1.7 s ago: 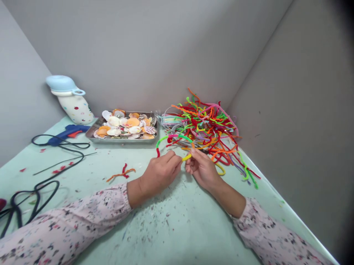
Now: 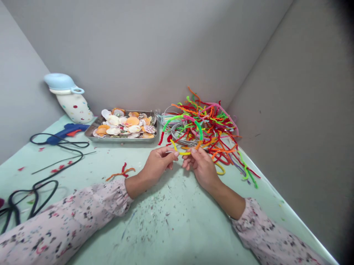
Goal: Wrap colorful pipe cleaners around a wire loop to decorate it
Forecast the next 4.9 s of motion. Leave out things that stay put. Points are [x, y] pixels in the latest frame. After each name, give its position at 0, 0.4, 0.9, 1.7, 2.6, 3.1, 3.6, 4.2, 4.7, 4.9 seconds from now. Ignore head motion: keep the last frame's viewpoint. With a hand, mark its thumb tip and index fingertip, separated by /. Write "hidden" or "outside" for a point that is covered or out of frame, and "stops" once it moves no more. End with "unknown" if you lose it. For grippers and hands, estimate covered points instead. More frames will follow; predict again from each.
wire loop wrapped with colorful pipe cleaners: [183, 135] [182, 137] [180, 140] [179, 142] [180, 143] [180, 144] [180, 144] [180, 145] [177, 147] [176, 147]
left hand: [180, 152]/[178, 157] [179, 153]/[178, 158] [181, 154]/[179, 158] [180, 155]/[179, 157] [180, 156]/[179, 156] [180, 156]/[179, 157] [181, 157]/[179, 158] [181, 158]/[179, 158] [179, 159]/[179, 162] [177, 160]/[181, 162]

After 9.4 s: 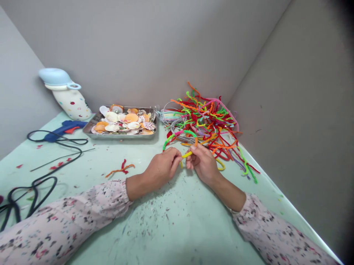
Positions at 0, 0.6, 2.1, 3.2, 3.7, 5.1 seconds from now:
wire loop wrapped with colorful pipe cleaners: [181, 144] [181, 144] [181, 143] [178, 142] [178, 143] [186, 130]
left hand: [180, 158]/[180, 160] [181, 157]/[182, 160] [180, 160]/[181, 161] [177, 159]/[177, 161] [177, 159]/[177, 160] [181, 150]/[179, 153]

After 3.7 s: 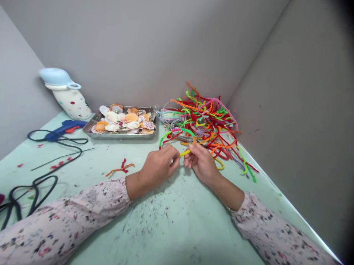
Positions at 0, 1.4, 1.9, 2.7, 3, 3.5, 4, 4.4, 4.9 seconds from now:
wire loop wrapped with colorful pipe cleaners: [178, 142] [185, 129] [182, 131] [180, 136] [180, 136] [178, 139] stops
left hand: [176, 158]/[177, 159] [180, 149]/[179, 153] [177, 146]/[176, 153] [177, 147]/[176, 153] [178, 148]/[177, 153] [178, 150]/[177, 154] [179, 152]/[178, 154] stops

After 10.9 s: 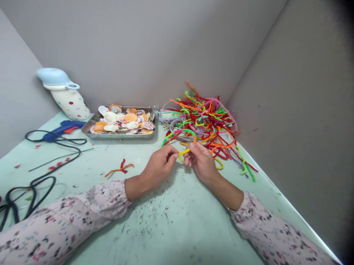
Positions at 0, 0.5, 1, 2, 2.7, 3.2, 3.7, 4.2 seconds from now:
wire loop wrapped with colorful pipe cleaners: [179, 142] [179, 142] [179, 142] [179, 142] [177, 142] [177, 143] [178, 139] [183, 133]

